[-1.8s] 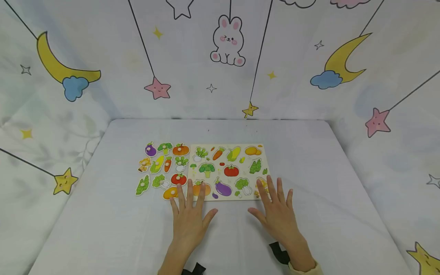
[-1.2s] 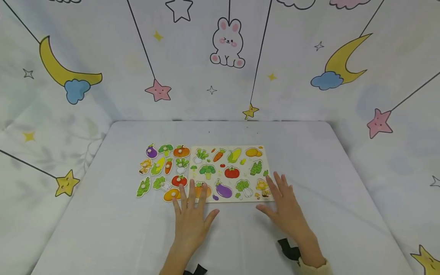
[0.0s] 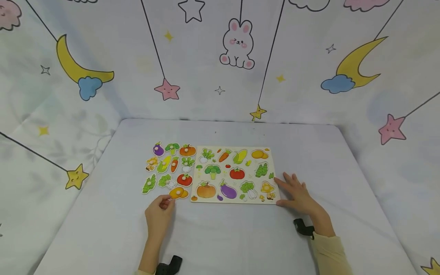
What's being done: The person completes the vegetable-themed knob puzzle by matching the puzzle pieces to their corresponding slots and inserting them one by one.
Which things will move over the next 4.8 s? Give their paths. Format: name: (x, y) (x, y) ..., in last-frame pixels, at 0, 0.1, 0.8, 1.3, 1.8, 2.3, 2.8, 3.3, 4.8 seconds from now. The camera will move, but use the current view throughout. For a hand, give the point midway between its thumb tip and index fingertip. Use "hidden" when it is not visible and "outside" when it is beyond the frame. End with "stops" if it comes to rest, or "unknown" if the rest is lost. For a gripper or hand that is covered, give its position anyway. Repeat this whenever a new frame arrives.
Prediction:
orange potato puzzle piece: (179, 193) (179, 193) (179, 193) (203, 175) (243, 154) (259, 154) stops
left hand: (173, 199) (175, 197) (180, 193) (204, 174) (245, 153) (259, 152) (261, 154) (262, 154) (160, 180)

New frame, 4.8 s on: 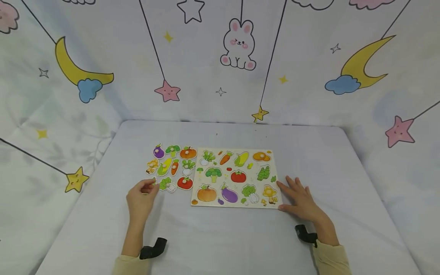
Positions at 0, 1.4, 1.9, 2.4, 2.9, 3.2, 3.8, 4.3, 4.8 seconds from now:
green pea pod puzzle piece: (151, 185) (151, 181) (228, 163) (264, 169) stops
left hand: (159, 183) (151, 182) (227, 165) (264, 169) (266, 173) (266, 173) (249, 171) (185, 169) (168, 184)

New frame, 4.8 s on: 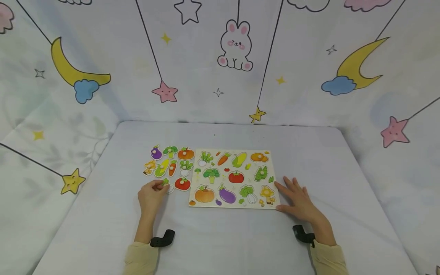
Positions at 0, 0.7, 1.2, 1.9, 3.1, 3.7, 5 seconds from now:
green and white cabbage puzzle piece: (166, 186) (165, 185) (209, 185) (245, 190) (249, 195) stops
left hand: (166, 185) (165, 185) (210, 186) (248, 192) (252, 195) (247, 192) (184, 182)

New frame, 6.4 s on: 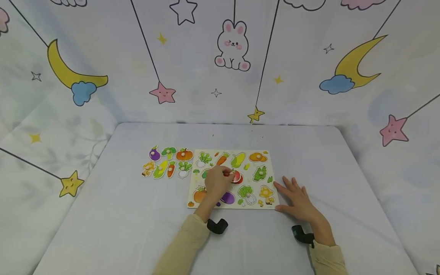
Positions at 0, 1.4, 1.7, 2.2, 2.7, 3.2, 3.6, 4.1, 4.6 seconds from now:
yellow mushroom puzzle piece: (148, 169) (148, 169) (148, 169) (148, 169) (148, 169) (148, 167) (149, 168) (150, 167) (202, 169)
left hand: (234, 174) (236, 176) (236, 176) (215, 173) (151, 163) (147, 168) (147, 168) (149, 166) (204, 169)

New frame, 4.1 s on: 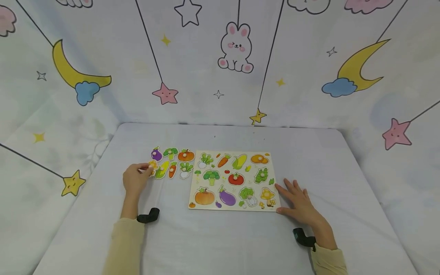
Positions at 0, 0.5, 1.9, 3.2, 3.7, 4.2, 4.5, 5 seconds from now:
yellow mushroom puzzle piece: (152, 167) (204, 170) (269, 198) stops
left hand: (151, 167) (206, 170) (270, 197) (269, 197) (249, 180) (174, 161) (160, 166) (163, 168)

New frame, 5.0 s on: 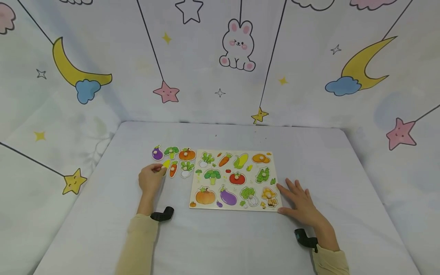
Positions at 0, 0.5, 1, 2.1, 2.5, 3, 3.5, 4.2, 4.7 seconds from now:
yellow corn puzzle piece: (164, 167) (162, 166) (184, 156) (242, 159) stops
left hand: (164, 167) (161, 166) (184, 157) (243, 158) (243, 160) (242, 160) (237, 159) (170, 163) (173, 169)

